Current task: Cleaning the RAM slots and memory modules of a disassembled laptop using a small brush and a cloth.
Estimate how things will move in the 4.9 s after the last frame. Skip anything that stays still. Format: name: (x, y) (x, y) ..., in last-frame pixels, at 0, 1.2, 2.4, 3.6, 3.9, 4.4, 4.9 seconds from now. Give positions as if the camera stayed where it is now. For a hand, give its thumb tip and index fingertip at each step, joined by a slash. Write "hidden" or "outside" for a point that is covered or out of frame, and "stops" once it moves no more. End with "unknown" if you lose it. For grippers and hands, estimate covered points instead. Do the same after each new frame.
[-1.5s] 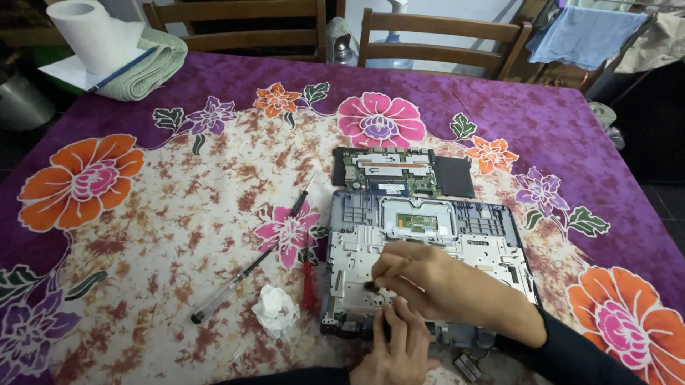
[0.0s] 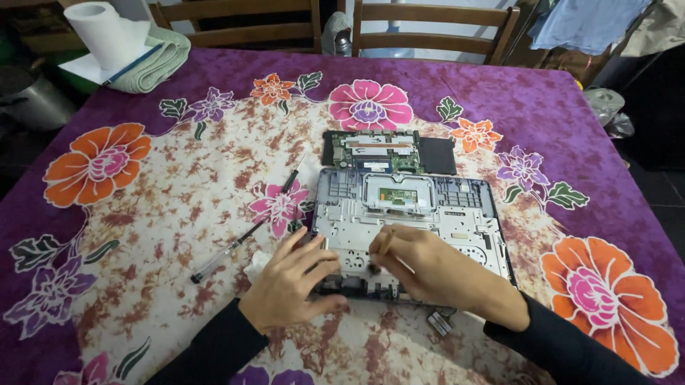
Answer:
small wooden-handled brush: (383, 247) (366, 260) (416, 254) (417, 222) (427, 213) (433, 161) (426, 154)
left hand: (348, 303)/(339, 267) (344, 314)/(328, 308) (346, 309)/(335, 299) (291, 212)/(294, 208) (337, 158)/(344, 123) (351, 144)/(331, 111) (337, 126)/(325, 122)
right hand: (371, 257)/(383, 263) (349, 279)/(364, 282) (405, 271)/(411, 275) (403, 221)/(403, 213) (413, 215)/(403, 206) (415, 151)/(422, 147) (412, 147)/(413, 146)

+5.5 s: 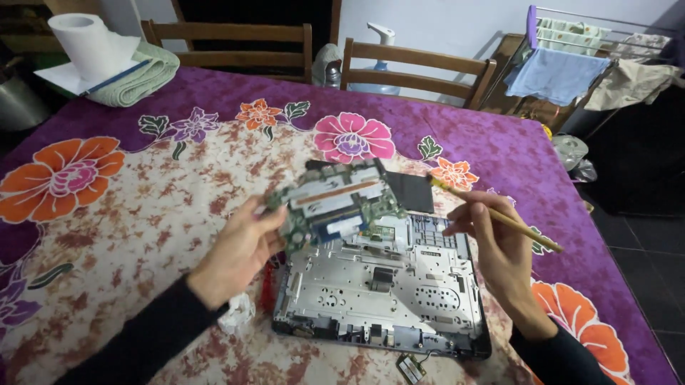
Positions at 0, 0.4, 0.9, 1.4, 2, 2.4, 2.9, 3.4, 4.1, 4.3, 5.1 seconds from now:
small wooden-handled brush: (495, 214) (451, 253) (369, 305) (360, 300) (369, 274) (428, 254) (284, 242) (245, 277) (260, 247) stops
green motherboard with copper heat pipe: (335, 203) (334, 270) (330, 268) (329, 265) (329, 266) (352, 280) (344, 286) (323, 290) (345, 282) (348, 279) (350, 277)
left hand: (294, 205)/(289, 193) (286, 287)/(286, 249) (299, 300)/(306, 277) (292, 294)/(300, 265) (293, 298)/(299, 275) (302, 280)/(301, 248) (322, 287)/(312, 253) (288, 290)/(289, 252) (310, 297)/(324, 299) (311, 299)/(324, 301) (312, 296)/(331, 313)
right hand: (479, 204)/(461, 194) (438, 249)/(413, 249) (348, 305)/(341, 296) (336, 303)/(331, 302) (361, 275)/(353, 273) (399, 250)/(397, 248) (294, 248)/(275, 236) (249, 258)/(246, 261) (402, 290)/(380, 300) (391, 300)/(383, 307) (383, 305)/(376, 309)

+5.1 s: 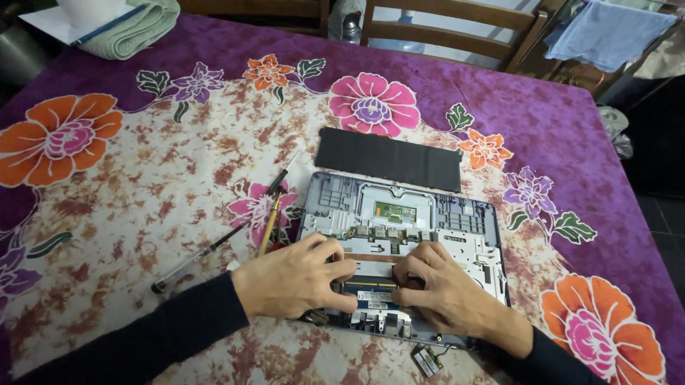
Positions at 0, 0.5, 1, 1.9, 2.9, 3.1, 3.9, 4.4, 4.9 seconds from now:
blue RAM module: (371, 296) (371, 296) (371, 296) (371, 297) (363, 289) (363, 299) (382, 285) (383, 267) (392, 248)
left hand: (325, 280)/(345, 299) (322, 278)/(344, 302) (314, 277)/(340, 297) (315, 277)/(339, 295) (303, 281)/(351, 275) (314, 283)/(360, 266) (365, 289)/(369, 239) (367, 285)/(360, 242) (327, 251)/(313, 245)
right hand: (404, 296)/(395, 300) (403, 296)/(394, 300) (400, 298)/(396, 299) (379, 315)/(377, 294) (383, 305)/(380, 290) (390, 319)/(377, 305) (417, 305)/(404, 282) (398, 267)/(400, 251) (273, 272)/(244, 258)

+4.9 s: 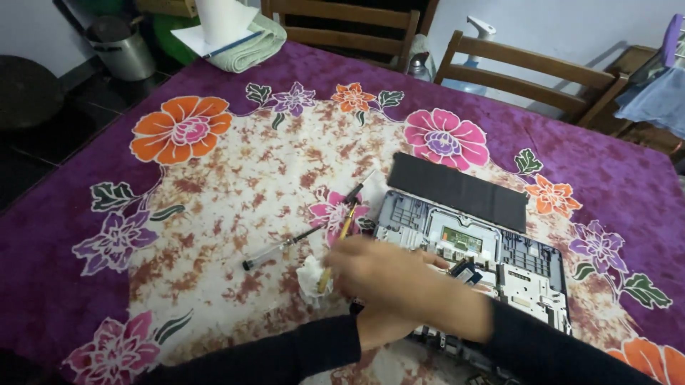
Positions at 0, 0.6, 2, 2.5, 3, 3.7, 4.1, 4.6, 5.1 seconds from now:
blue RAM module: (464, 274) (466, 270) (456, 292) (457, 305) (469, 310) (454, 308) (456, 303) (465, 311) (459, 306)
crumpled white tissue: (312, 279) (357, 254) (475, 304) (480, 324) (483, 317) (474, 309) (501, 282) (488, 299) (484, 309)
left hand: (403, 265)/(388, 257) (448, 306)/(444, 302) (462, 307)/(454, 295) (464, 309)/(453, 296) (479, 327)/(467, 314) (455, 310)/(453, 304) (458, 296)/(450, 285) (469, 307)/(458, 295) (467, 303)/(453, 292)
right hand: (351, 275)/(329, 258) (358, 257)/(356, 226) (470, 307)/(476, 292) (476, 327)/(482, 313) (479, 318)/(482, 303) (470, 312)/(472, 295) (496, 292)/(500, 275) (479, 299)/(476, 292) (471, 306)/(485, 309)

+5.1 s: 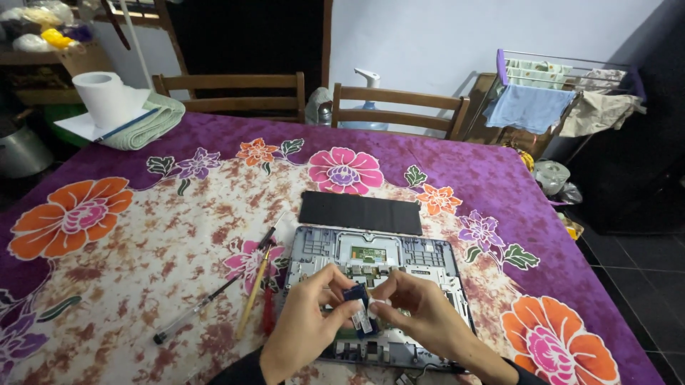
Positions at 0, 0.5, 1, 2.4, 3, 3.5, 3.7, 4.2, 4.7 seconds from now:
blue RAM module: (361, 310) (366, 318) (367, 310) (367, 309) (352, 290) (363, 289) (358, 281) (360, 291) (365, 290)
crumpled white tissue: (378, 306) (380, 300) (384, 300) (381, 294) (389, 307) (373, 271) (358, 280) (363, 279) (371, 272)
left hand: (363, 305)/(350, 299) (364, 309)/(356, 302) (365, 302)/(358, 294) (367, 301)/(359, 293) (347, 281)/(340, 275) (356, 282)/(350, 274) (363, 291)/(352, 282) (368, 297)/(355, 289) (362, 291)/(365, 249)
right hand: (369, 306)/(380, 306) (372, 304)/(383, 303) (374, 304)/(385, 305) (373, 299)/(384, 296) (386, 307)/(391, 299) (380, 285)/(370, 269) (362, 291)/(360, 279) (369, 297)/(360, 278) (377, 284)/(375, 275)

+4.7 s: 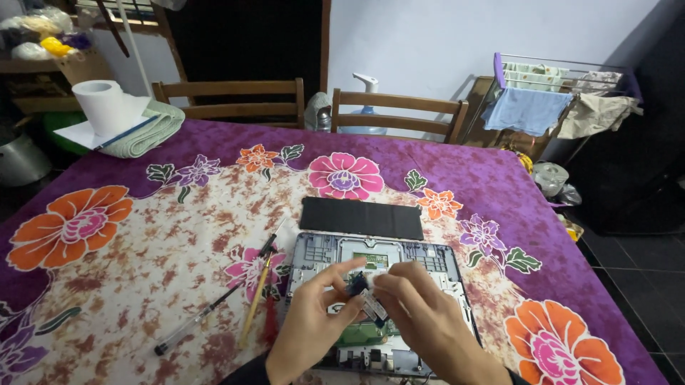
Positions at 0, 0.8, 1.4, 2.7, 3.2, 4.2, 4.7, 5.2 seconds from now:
blue RAM module: (367, 298) (356, 294) (357, 288) (359, 290) (360, 292) (365, 285) (363, 288) (359, 289)
crumpled white tissue: (374, 281) (373, 297) (376, 300) (374, 306) (379, 308) (377, 311) (379, 299) (383, 293)
left hand: (364, 300)/(366, 258) (365, 305)/(368, 260) (367, 302)/(371, 272) (359, 296)/(358, 276) (365, 300)/(356, 285) (359, 301)/(345, 297) stops
right hand: (380, 293)/(377, 285) (360, 300)/(368, 294) (366, 301)/(371, 293) (380, 307)/(372, 308) (368, 312)/(367, 300) (384, 304)/(371, 295) (380, 295)/(373, 287) (379, 293)/(377, 286)

